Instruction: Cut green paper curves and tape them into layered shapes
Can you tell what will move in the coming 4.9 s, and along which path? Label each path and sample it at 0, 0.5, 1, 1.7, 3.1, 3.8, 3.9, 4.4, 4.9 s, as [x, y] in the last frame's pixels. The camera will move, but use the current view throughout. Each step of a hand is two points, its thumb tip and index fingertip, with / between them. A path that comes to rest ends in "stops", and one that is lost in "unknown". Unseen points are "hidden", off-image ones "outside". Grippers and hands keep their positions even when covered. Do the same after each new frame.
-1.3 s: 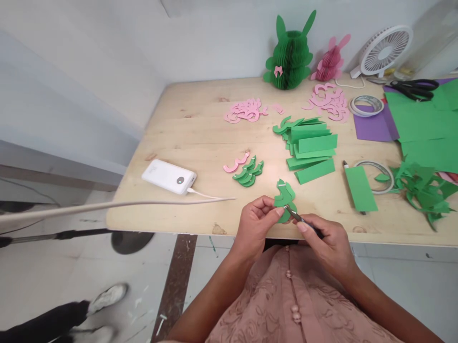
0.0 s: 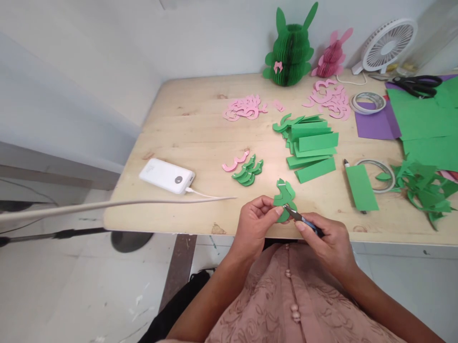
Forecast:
blue-handled thread snips: [304, 221] [306, 221] [306, 220] [305, 221] [307, 225] [312, 224] [311, 220] [303, 213] [294, 212]
left hand: [288, 208]/[280, 210] [288, 207]/[279, 211] [288, 208]/[279, 210] [288, 210]/[279, 211] [286, 205]/[277, 207] [280, 203]/[274, 201] [281, 203]/[275, 199] [285, 206]/[275, 197] [282, 204]/[273, 196]
right hand: [297, 224]/[288, 223] [299, 223]/[293, 226] [298, 224]/[291, 222] [298, 224]/[291, 226] [300, 230]/[298, 225] [303, 228]/[299, 227] [304, 225]/[298, 225] [299, 218]/[291, 218] [291, 218]/[281, 212]

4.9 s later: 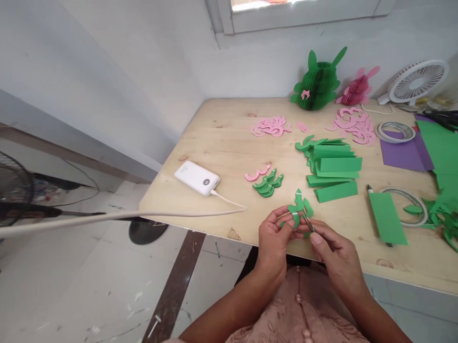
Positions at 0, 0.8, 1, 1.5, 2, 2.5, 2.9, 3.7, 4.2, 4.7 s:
blue-handled thread snips: [311, 229] [316, 238] [320, 236] [316, 237] [313, 237] [315, 232] [321, 235] [318, 256] [313, 259] [316, 259]
left hand: [301, 218]/[291, 209] [294, 231]/[287, 217] [278, 224]/[276, 212] [280, 221]/[286, 214] [283, 224]/[288, 220] [293, 235]/[296, 229] [294, 236]/[295, 231] [299, 235]/[300, 237] [288, 235]/[289, 244] [246, 253]/[241, 268]
right hand: [309, 234]/[298, 227] [306, 240]/[299, 235] [311, 237]/[305, 235] [307, 240]/[304, 235] [304, 239]/[302, 233] [306, 235]/[301, 233] [312, 239]/[309, 231] [312, 255]/[314, 244] [308, 261]/[312, 250] [311, 260]/[314, 250]

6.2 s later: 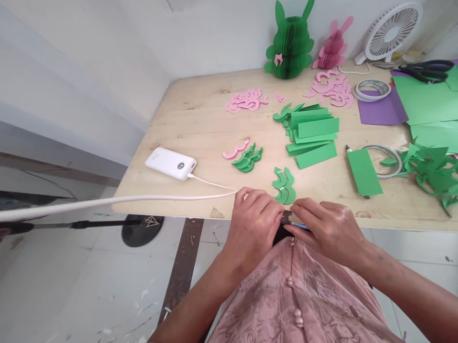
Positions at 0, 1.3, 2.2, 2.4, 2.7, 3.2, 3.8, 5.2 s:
blue-handled thread snips: [295, 222] [296, 223] [297, 222] [297, 222] [295, 221] [299, 218] [325, 195] [328, 194]
small white tape piece: hidden hidden hidden hidden hidden [279, 204] [279, 194] [288, 204]
left hand: [280, 211]/[284, 217] [279, 210]/[285, 214] [282, 208]/[285, 214] [281, 208]/[284, 213] [279, 207]/[282, 212] [276, 204]/[278, 206] [275, 199]/[278, 198] [285, 213]/[289, 204]
right hand: [287, 226]/[293, 214] [287, 226]/[293, 214] [289, 226]/[297, 216] [290, 225]/[297, 216] [290, 225]/[297, 217] [294, 221]/[300, 214] [320, 195]/[326, 189] [290, 203]/[289, 211]

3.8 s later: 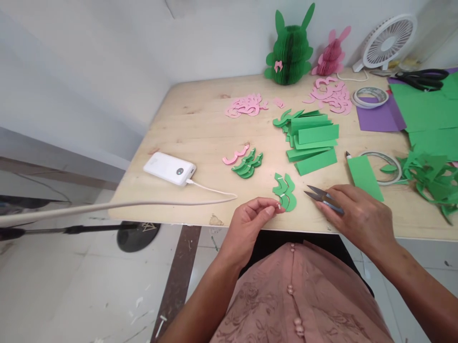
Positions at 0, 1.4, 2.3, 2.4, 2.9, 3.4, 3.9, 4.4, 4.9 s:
small white tape piece: [280, 202] [289, 213] [289, 213] [289, 212] [286, 210] [281, 214] stops
left hand: [276, 207]/[279, 206] [287, 223]/[290, 213] [271, 215]/[278, 202] [272, 214]/[279, 203] [271, 217]/[276, 211] [273, 218]/[273, 204] [274, 215]/[273, 200] [275, 216]/[271, 201] [274, 215]/[269, 202]
right hand: [321, 202]/[326, 196] [291, 212]/[290, 219] [294, 216]/[292, 223] [293, 215]/[293, 223] [291, 213]/[291, 221] [286, 215]/[287, 224] [286, 217]/[285, 224] [286, 218]/[282, 224] [285, 218]/[279, 218]

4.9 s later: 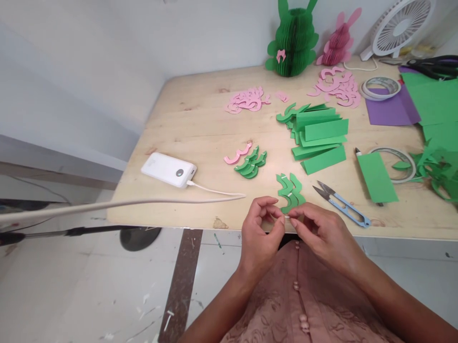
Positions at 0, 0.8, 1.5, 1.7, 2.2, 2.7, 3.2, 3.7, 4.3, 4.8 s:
small white tape piece: [287, 216] [278, 212] [278, 212] [278, 212] [277, 216] [277, 219] [276, 223] hidden hidden hidden
left hand: [282, 218]/[276, 204] [273, 216]/[273, 202] [270, 216]/[276, 210] [274, 214]/[278, 217] [273, 213]/[275, 219] [275, 215]/[276, 219] [273, 224]/[276, 225] [266, 241]/[276, 232] [274, 234]/[279, 236] [279, 227]/[281, 232]
right hand: [294, 221]/[287, 220] [297, 218]/[291, 219] stops

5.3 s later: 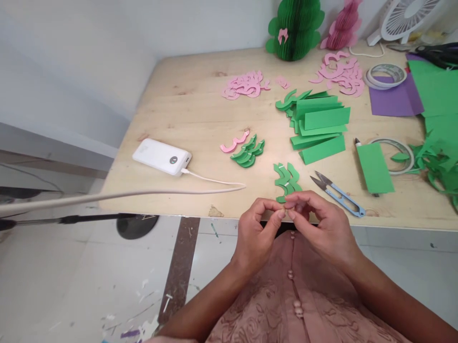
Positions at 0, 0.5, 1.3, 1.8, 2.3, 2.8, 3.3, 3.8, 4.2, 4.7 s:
left hand: [282, 211]/[283, 212] [284, 211]/[284, 209] [285, 211]/[289, 225] [286, 210]/[283, 223] [281, 206]/[282, 215] [280, 208]/[283, 214] [280, 212]/[283, 217] [281, 212]/[281, 220] stops
right hand: [291, 211]/[285, 204] [293, 208]/[286, 199] [298, 213]/[290, 210] [297, 212]/[291, 208] [297, 211]/[292, 214] [295, 214]/[290, 217] stops

